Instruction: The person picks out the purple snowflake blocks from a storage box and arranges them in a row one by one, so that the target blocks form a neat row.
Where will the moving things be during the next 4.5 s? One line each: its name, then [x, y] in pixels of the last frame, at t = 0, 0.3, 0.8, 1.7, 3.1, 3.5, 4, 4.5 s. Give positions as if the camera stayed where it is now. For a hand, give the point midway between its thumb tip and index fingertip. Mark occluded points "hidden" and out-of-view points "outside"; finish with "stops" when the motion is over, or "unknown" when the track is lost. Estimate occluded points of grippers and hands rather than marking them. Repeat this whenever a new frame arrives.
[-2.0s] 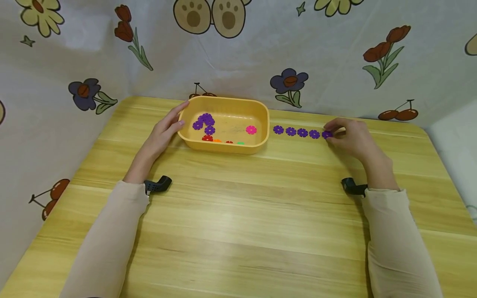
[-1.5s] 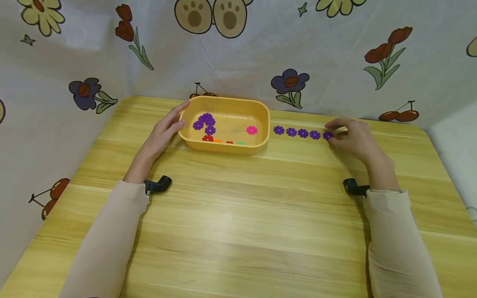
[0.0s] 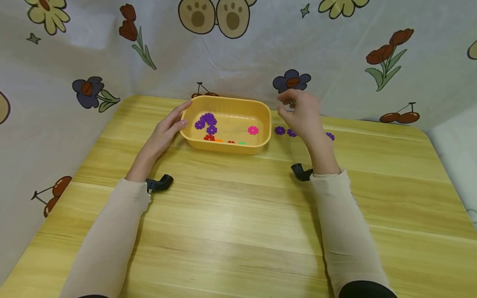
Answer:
purple snowflake block: [212, 122] [212, 122] [212, 122] [212, 122] [216, 117] [235, 119] [249, 117] [277, 119]
right hand: [282, 103] [268, 101] [243, 107] [210, 120] [217, 117] [235, 119] [250, 119] [278, 121]

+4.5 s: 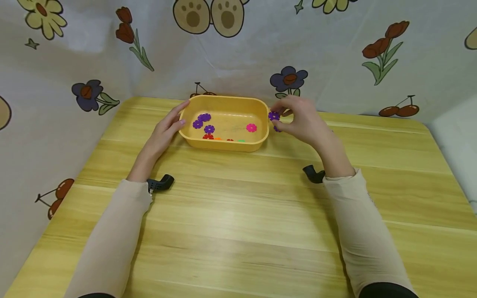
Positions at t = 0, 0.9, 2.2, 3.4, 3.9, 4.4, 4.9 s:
purple snowflake block: [274, 116] [335, 125] [341, 133] hidden hidden [340, 134] [340, 134]
right hand: [276, 118] [336, 126] [342, 130] [324, 120] [292, 107] [260, 109] [233, 118]

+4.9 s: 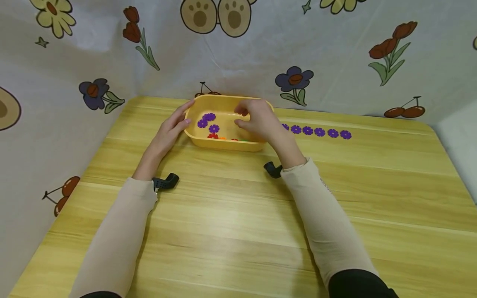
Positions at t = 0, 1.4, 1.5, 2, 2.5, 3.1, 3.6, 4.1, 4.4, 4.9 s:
purple snowflake block: [214, 128] [213, 127] [213, 127] [218, 124] [224, 123] [235, 121] [258, 118] [279, 118] [293, 118] [329, 121]
right hand: [239, 118] [212, 126] [212, 126] [216, 124] [222, 124] [234, 124] [256, 119] [278, 118] [294, 118] [330, 120]

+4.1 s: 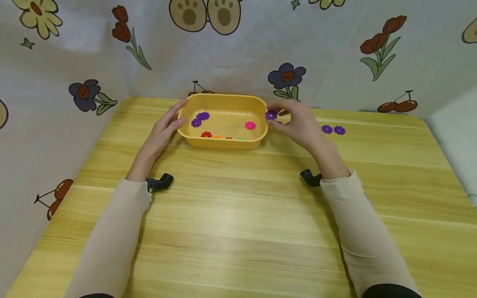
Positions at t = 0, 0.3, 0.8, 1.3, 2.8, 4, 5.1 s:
purple snowflake block: [271, 115] [286, 115] [322, 117] [348, 120] hidden [351, 133] [351, 133]
right hand: [271, 115] [286, 115] [322, 117] [348, 121] [341, 119] [265, 104] [206, 115]

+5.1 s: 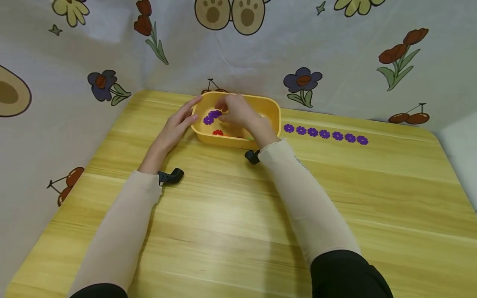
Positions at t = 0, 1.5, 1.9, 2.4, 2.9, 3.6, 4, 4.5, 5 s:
purple snowflake block: [217, 113] [229, 118] [239, 117] [277, 112] [315, 117] [353, 125] [376, 130] [376, 140] [376, 140]
right hand: [221, 114] [231, 119] [242, 120] [278, 114] [317, 118] [355, 126] [379, 129] [380, 138] [381, 139]

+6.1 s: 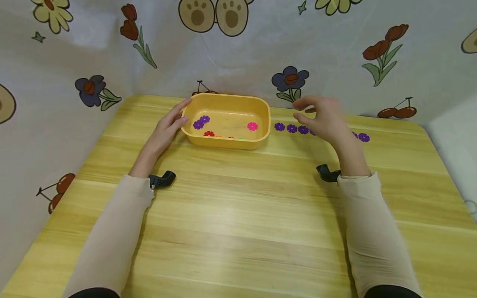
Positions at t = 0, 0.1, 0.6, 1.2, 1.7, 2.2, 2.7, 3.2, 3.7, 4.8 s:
purple snowflake block: [198, 125] [198, 125] [198, 125] [198, 125] [197, 124] [199, 120] [202, 119] [214, 120] [226, 118] [293, 118]
right hand: [297, 111] [289, 110] [248, 110] [214, 118] [200, 124] [200, 120] [202, 120] [215, 121] [228, 119] [295, 119]

